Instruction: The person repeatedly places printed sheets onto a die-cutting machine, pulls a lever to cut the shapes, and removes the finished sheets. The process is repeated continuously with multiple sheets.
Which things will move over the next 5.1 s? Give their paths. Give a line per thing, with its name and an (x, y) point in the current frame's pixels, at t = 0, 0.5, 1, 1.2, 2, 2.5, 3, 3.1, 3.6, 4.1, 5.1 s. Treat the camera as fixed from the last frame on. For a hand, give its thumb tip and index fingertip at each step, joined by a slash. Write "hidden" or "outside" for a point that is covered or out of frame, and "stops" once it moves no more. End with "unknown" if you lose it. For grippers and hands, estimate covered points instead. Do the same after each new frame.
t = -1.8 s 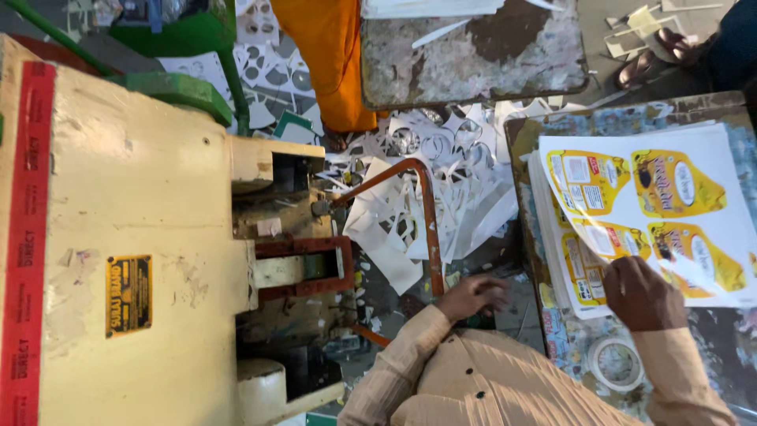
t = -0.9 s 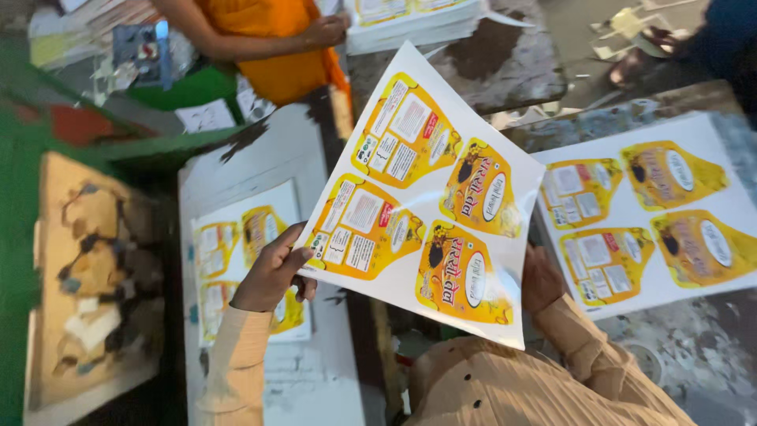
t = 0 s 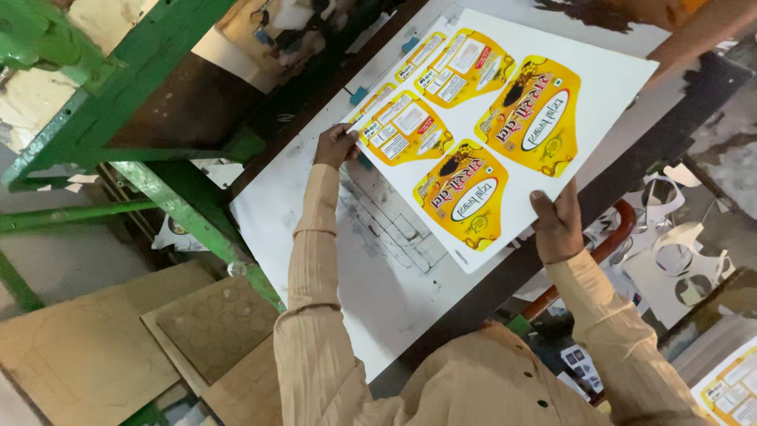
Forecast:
white sheet with yellow labels: (491, 133) (456, 115) (464, 129) stops
white sheet with yellow labels: (733, 391) (733, 391) (733, 391) (733, 391) (733, 391) (733, 391) outside outside outside (642, 218) (449, 108)
left hand: (355, 133)/(357, 130) (353, 122)/(349, 122) (351, 113)/(336, 100) (393, 132)/(377, 110) (584, 341)/(597, 332) (596, 377)/(596, 375) (634, 399)/(644, 425) (638, 399)/outside (752, 312)/(750, 302) (481, 163)/(492, 156) (354, 112)/(346, 115)
right hand: (534, 199)/(549, 158) (501, 155)/(511, 127) (540, 340)/(554, 320) (519, 360)/(542, 330) outside outside outside outside (583, 399)/(572, 389) (629, 335)/(650, 306) (532, 158)/(545, 126)

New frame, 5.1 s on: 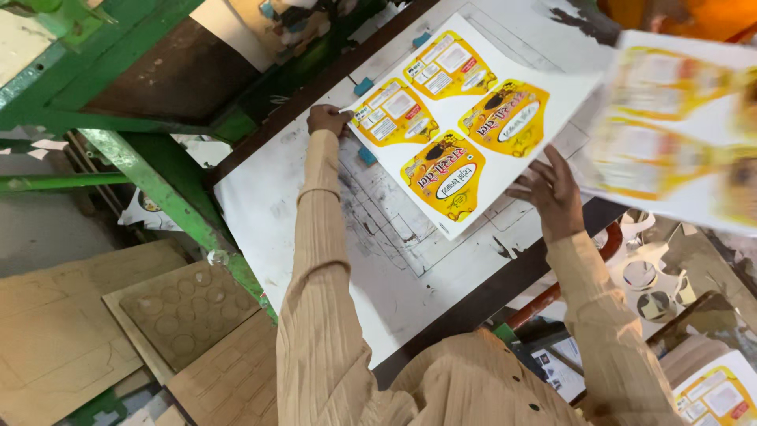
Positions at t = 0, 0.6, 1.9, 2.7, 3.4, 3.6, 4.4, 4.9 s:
white sheet with yellow labels: (455, 124) (507, 141) (507, 141) (507, 141) (507, 141) (507, 141) hidden hidden
white sheet with yellow labels: (719, 396) (719, 396) outside outside (554, 184) (511, 142) (471, 124) (477, 140)
left hand: (352, 112)/(344, 114) (397, 99)/(382, 78) (579, 404)/(578, 400) (690, 295)/(697, 285) (386, 160)/(389, 148) (368, 130)/(369, 121) (354, 113)/(346, 110) (385, 103)/(374, 85)
right hand: (533, 177)/(547, 146) (506, 358)/(527, 332) outside (593, 396)/(593, 374) (585, 260)/(617, 225) (554, 216)/(584, 181) (513, 189)/(533, 153) (525, 356)/(529, 341)

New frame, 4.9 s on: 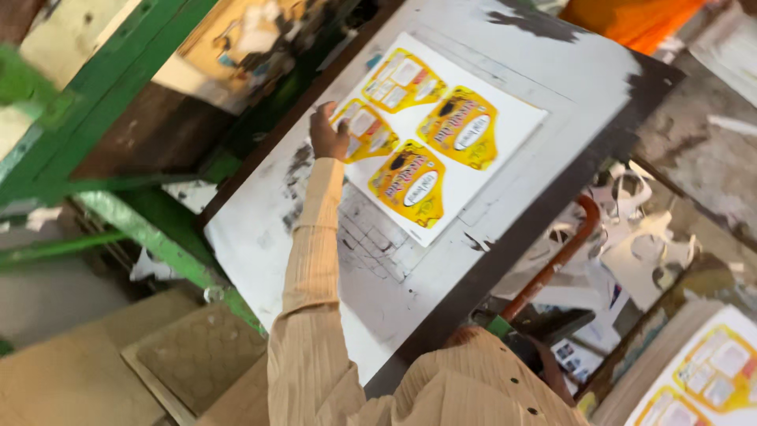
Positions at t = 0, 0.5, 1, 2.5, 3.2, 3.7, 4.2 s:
white sheet with yellow labels: (704, 379) (704, 379) (704, 379) (567, 169) (431, 121) (387, 121) (373, 81)
left hand: (345, 120)/(332, 104) (533, 285)/(547, 266) (522, 329)/(528, 321) (419, 143)/(435, 113) (320, 133)/(320, 128) (373, 113)/(366, 110) (451, 118)/(423, 116)
right hand: (519, 346)/(520, 330) (608, 390)/(634, 385) (606, 421)/(615, 423) (608, 278)/(643, 246) (467, 180)/(484, 146) (440, 189)/(442, 180) (463, 338)/(473, 304)

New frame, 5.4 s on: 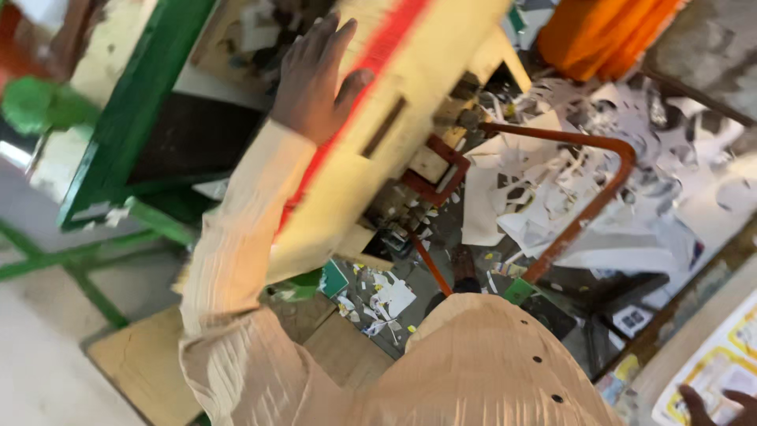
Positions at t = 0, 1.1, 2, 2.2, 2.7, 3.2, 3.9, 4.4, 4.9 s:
white sheet with yellow labels: (721, 373) outside (454, 140) (407, 105) (369, 72) (375, 86) stops
white sheet with yellow labels: hidden (707, 295) (707, 295) (707, 295) (707, 295) (707, 295) (707, 295) (707, 295) outside
left hand: (368, 84)/(354, 40) (629, 300)/(637, 298) (344, 157)/(354, 141) (320, 133)/(327, 124) (317, 107)/(314, 108) (308, 106)/(296, 101) (459, 217)/(480, 200) (492, 280)/(505, 272) (553, 329)/(561, 329)
right hand: (660, 396)/(698, 399) (639, 368)/(657, 358) (542, 202)/(557, 162) (479, 161)/(486, 120) (419, 95)/(424, 70) (509, 239)/(507, 222) (604, 331)/(634, 318) (614, 366)/(634, 372) (686, 410)/(692, 416)

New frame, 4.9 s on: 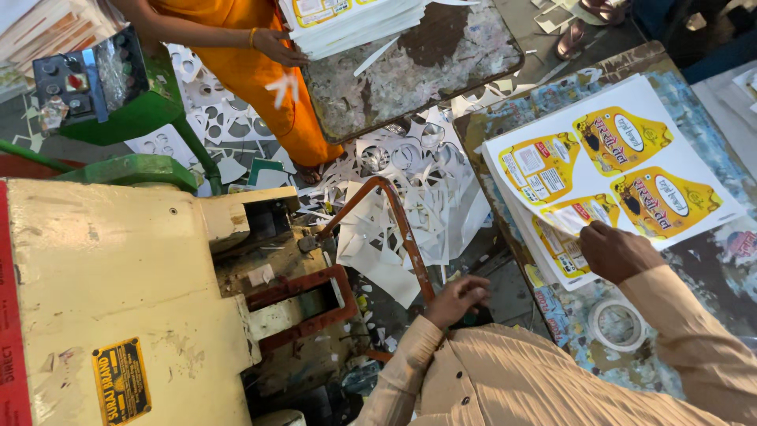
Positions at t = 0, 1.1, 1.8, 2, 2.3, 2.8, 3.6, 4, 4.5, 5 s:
white sheet with yellow labels: (615, 172) (300, 267) (143, 326) (113, 347) (165, 311) (110, 346) stops
white sheet with yellow labels: (562, 254) (562, 254) (562, 254) (562, 254) (562, 254) (562, 254) (562, 254) (562, 254) (540, 191) (508, 202)
left hand: (484, 291)/(489, 285) (266, 319)/(278, 278) (177, 351)/(179, 354) (168, 359)/(169, 367) (157, 364)/(160, 369) (185, 306)/(175, 301) (351, 303)/(351, 284) (439, 282)/(444, 276) (482, 272)/(490, 269) (458, 217)/(470, 210)
right hand: (582, 248)/(588, 247) (463, 235)/(441, 205) (221, 270)/(204, 251) (210, 276)/(198, 256) (286, 264)/(269, 252) (444, 324)/(423, 294) (526, 272)/(537, 259) (532, 271)/(542, 266) (559, 245)/(565, 245) (467, 320)/(464, 319)

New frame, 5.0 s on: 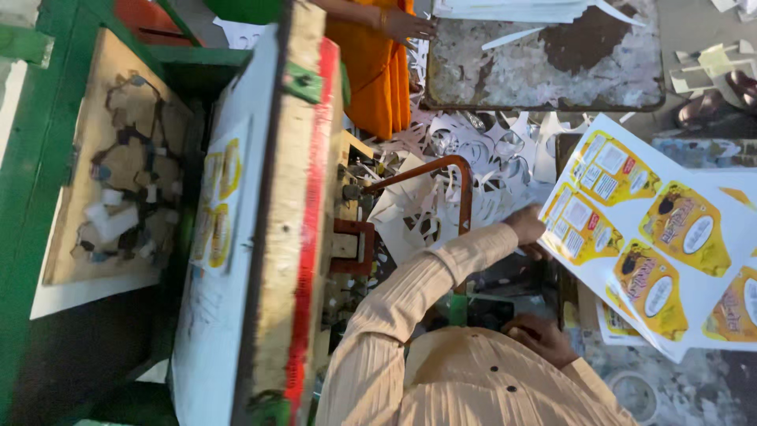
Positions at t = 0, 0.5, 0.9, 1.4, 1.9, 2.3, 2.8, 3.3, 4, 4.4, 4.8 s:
white sheet with yellow labels: (639, 234) (389, 208) (269, 202) (237, 197) (192, 207) stops
white sheet with yellow labels: (724, 278) (724, 278) (724, 278) (724, 278) (724, 278) (724, 278) (724, 278) (681, 220) (589, 264) (365, 295) (235, 275)
left hand: (546, 227)/(560, 225) (345, 189)/(359, 173) (238, 251)/(239, 238) (219, 239)/(216, 244) (213, 239)/(190, 237) (330, 210)/(326, 192) (415, 235)/(417, 217) (485, 276)/(491, 269) (548, 242)/(558, 230) (419, 163)/(435, 143) (250, 269)/(251, 236)
right hand: (511, 329)/(506, 326) (546, 254)/(533, 200) (383, 208)/(368, 178) (307, 191)/(302, 175) (456, 279)/(449, 260) (478, 313)/(472, 282) (557, 278)/(579, 260) (569, 281)/(576, 276) (529, 310)/(529, 302) (564, 278)/(541, 254) (435, 239)/(441, 189)

